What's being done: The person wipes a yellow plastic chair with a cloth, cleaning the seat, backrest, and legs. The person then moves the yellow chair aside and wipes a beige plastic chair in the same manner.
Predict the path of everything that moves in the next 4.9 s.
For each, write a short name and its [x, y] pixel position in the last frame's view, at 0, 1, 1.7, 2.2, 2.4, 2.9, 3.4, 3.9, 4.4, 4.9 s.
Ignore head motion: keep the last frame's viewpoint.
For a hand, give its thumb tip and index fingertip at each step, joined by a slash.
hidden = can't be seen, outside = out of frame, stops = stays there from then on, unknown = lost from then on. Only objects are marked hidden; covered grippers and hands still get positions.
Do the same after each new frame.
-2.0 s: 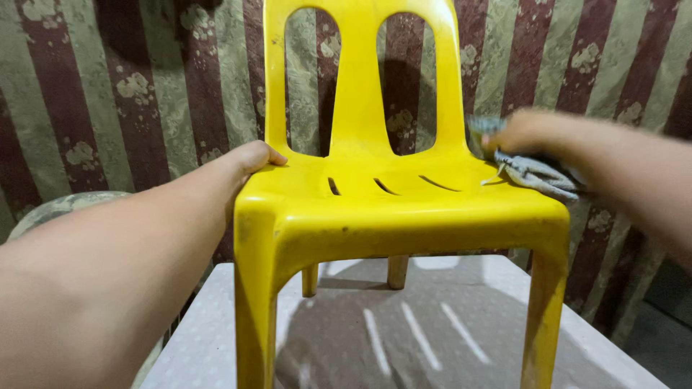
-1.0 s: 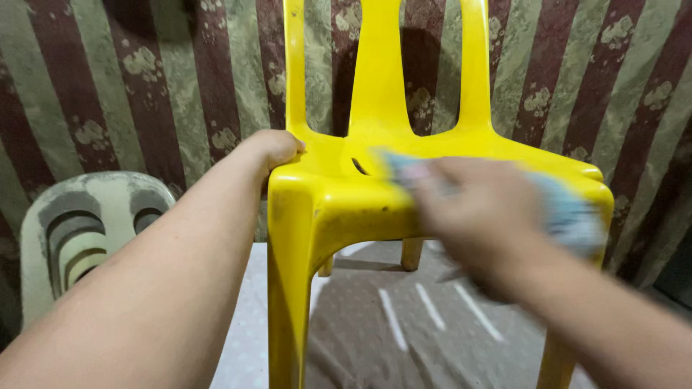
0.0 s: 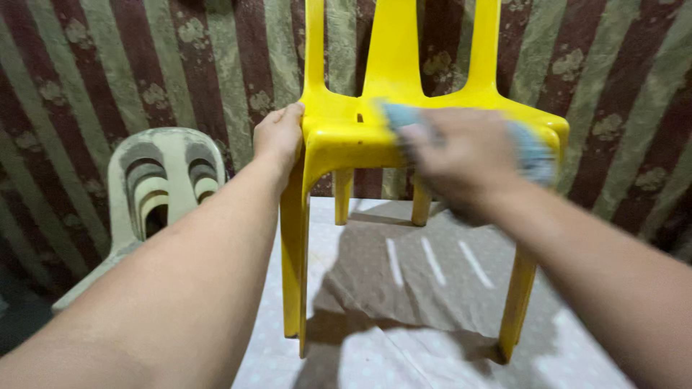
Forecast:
yellow plastic chair: [395, 95] [400, 113] [379, 129] [381, 126] [363, 124] [379, 108] [389, 107] [412, 144] [376, 139] [376, 150]
blue-gray cleaning cloth: [503, 146] [397, 160] [346, 195] [273, 177] [380, 209] [389, 200] [401, 171] [443, 133] [466, 129] [420, 143]
left hand: [297, 104]/[303, 113] [286, 123]/[330, 148] [287, 121]/[329, 156] [285, 121]/[328, 140] [288, 121]/[329, 139] [268, 125]/[290, 152] [280, 132]/[289, 158] [297, 119]/[320, 138] [281, 136]/[312, 156] [284, 132]/[319, 146]
right hand: [418, 139]/[430, 153] [302, 156]/[316, 131] [292, 251]/[278, 222] [278, 200]/[275, 172] [393, 145]/[405, 162] [338, 138]/[347, 139] [334, 135]/[347, 152] [386, 121]/[374, 119] [424, 119]/[435, 103] [387, 131]/[374, 117]

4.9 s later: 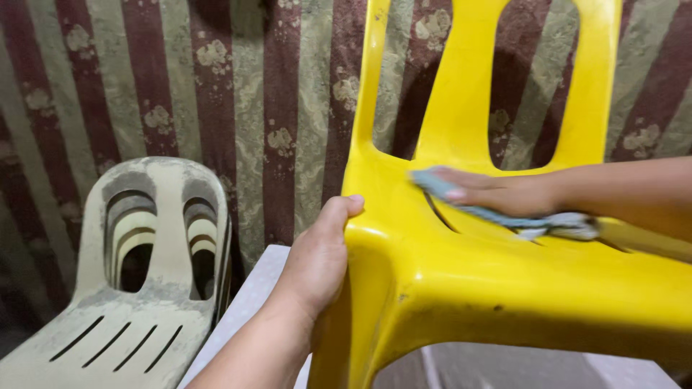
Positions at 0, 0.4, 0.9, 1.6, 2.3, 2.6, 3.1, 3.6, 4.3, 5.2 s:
yellow plastic chair: [487, 238] [509, 237] [505, 235] [507, 244] [504, 180] [512, 215] [514, 213] [514, 215] [504, 211] [500, 234]
blue-gray cleaning cloth: [497, 214] [443, 203] [426, 194] [417, 205] [527, 246] [545, 206] [499, 195] [470, 174] [458, 65] [419, 201]
left hand: [358, 196]/[394, 216] [364, 193]/[409, 205] [357, 190]/[397, 206] [348, 189]/[387, 198] [347, 185]/[385, 207] [348, 185]/[388, 205] [356, 182]/[395, 200] [349, 192]/[395, 205] [348, 187]/[398, 203] [347, 191]/[394, 209]
right hand: [460, 196]/[434, 173] [402, 176]/[384, 161] [379, 170]/[362, 147] [395, 185]/[371, 159] [485, 222]/[441, 197] [499, 194]/[493, 166] [454, 185]/[453, 157] [445, 175]/[426, 145] [455, 83]/[445, 34] [408, 187]/[381, 156]

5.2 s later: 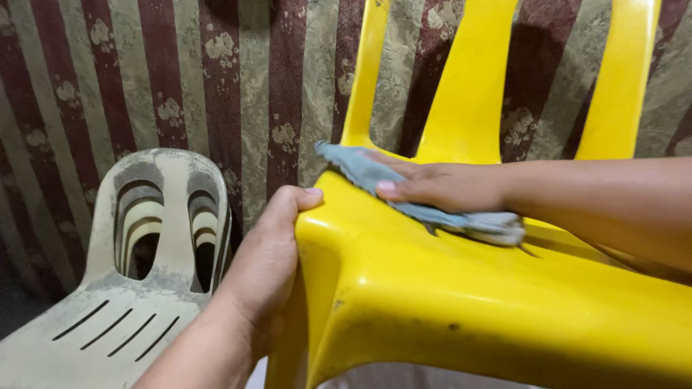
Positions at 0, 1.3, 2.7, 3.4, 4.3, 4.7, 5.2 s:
yellow plastic chair: [481, 249] [496, 244] [495, 197] [437, 188] [470, 197] [481, 160] [447, 185]
blue-gray cleaning cloth: [411, 205] [409, 182] [540, 290] [659, 294] outside outside [651, 313]
left hand: [313, 192]/[370, 214] [317, 196]/[366, 219] [314, 185]/[365, 209] [312, 174]/[284, 180] [342, 164]/[336, 181] [313, 118]/[301, 128] [387, 128]/[364, 132]
right hand: [395, 189]/[376, 155] [367, 156]/[374, 153] [565, 282]/[494, 221] [646, 344]/[561, 226] outside/[658, 241] outside outside

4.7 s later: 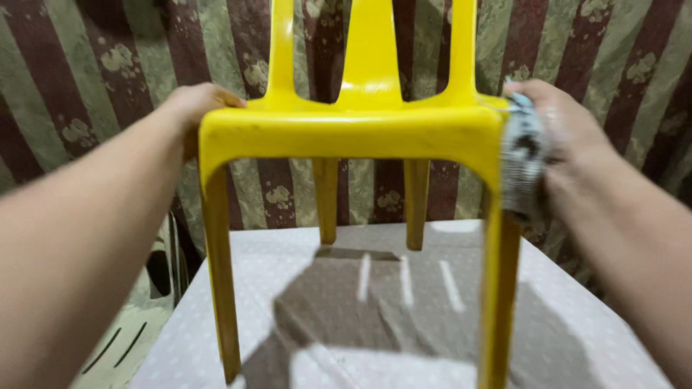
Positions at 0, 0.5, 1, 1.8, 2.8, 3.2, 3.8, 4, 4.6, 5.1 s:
yellow plastic chair: [365, 112] [349, 139] [354, 135] [351, 135] [349, 133] [346, 135] [340, 133] [335, 132] [333, 120] [330, 132]
blue-gray cleaning cloth: [522, 153] [466, 185] [409, 257] [410, 137] [434, 139] [437, 139] [420, 149] [409, 139] [397, 148] [430, 158]
left hand: [227, 105]/[219, 117] [287, 101]/[273, 109] [313, 119]/[292, 125] [309, 121]/[290, 127] [292, 111]/[295, 120] [277, 118]/[286, 129] [275, 116]/[282, 123] [273, 118]/[281, 124] [275, 120]/[284, 123] [271, 121]/[279, 125]
right hand: [519, 88]/[511, 101] [486, 111]/[499, 108] [390, 321]/[403, 251] [420, 181]/[419, 127] [431, 111]/[421, 122] [436, 115]/[425, 127] [397, 119]/[409, 153] [362, 122]/[374, 149] [344, 139]/[357, 155] [358, 136]/[388, 159]

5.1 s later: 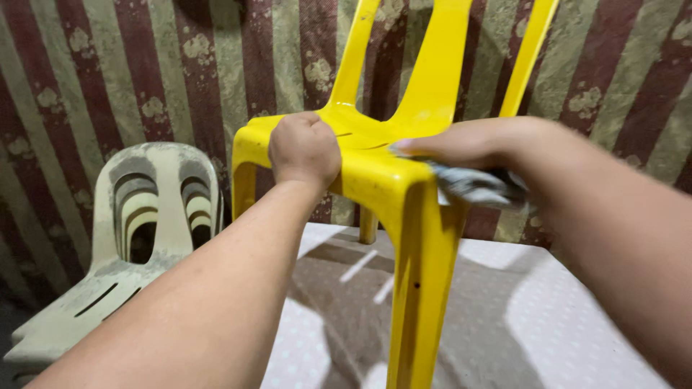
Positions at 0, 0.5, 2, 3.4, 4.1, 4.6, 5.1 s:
yellow plastic chair: [373, 143] [378, 142] [382, 150] [403, 154] [413, 172] [409, 175] [394, 157]
blue-gray cleaning cloth: [470, 182] [485, 193] [459, 75] [358, 138] [428, 155] [429, 155] [357, 139]
left hand: [319, 125]/[326, 130] [323, 125]/[329, 133] [322, 133]/[334, 140] [390, 140]/[359, 157] [454, 152]/[441, 162] [464, 152]/[464, 164] [380, 152]/[370, 156]
right hand: [399, 150]/[427, 176] [414, 148]/[418, 178] [469, 86]/[463, 104] [480, 101]/[471, 106] [494, 87]/[482, 104] [501, 86]/[486, 103] [493, 84]/[480, 103]

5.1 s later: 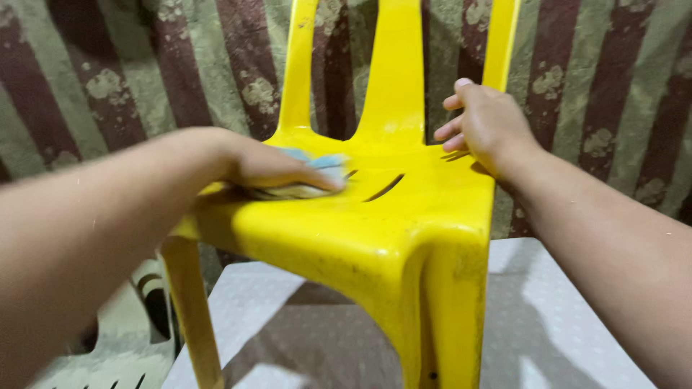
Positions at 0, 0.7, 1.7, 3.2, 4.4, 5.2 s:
yellow plastic chair: [362, 184] [340, 167] [373, 172] [376, 177] [373, 174] [390, 169]
blue-gray cleaning cloth: [314, 175] [195, 167] [228, 185] [294, 199] [238, 350] [255, 255]
left hand: [344, 191]/[333, 190] [201, 161]/[209, 172] [294, 215]/[245, 179] [336, 252]/[315, 184] [268, 364]/[237, 322] [280, 284]/[251, 253]
right hand: [463, 85]/[450, 107] [430, 139]/[417, 153] [403, 144]/[407, 147] [423, 124]/[414, 159] [438, 123]/[435, 152] [453, 124]/[453, 146]

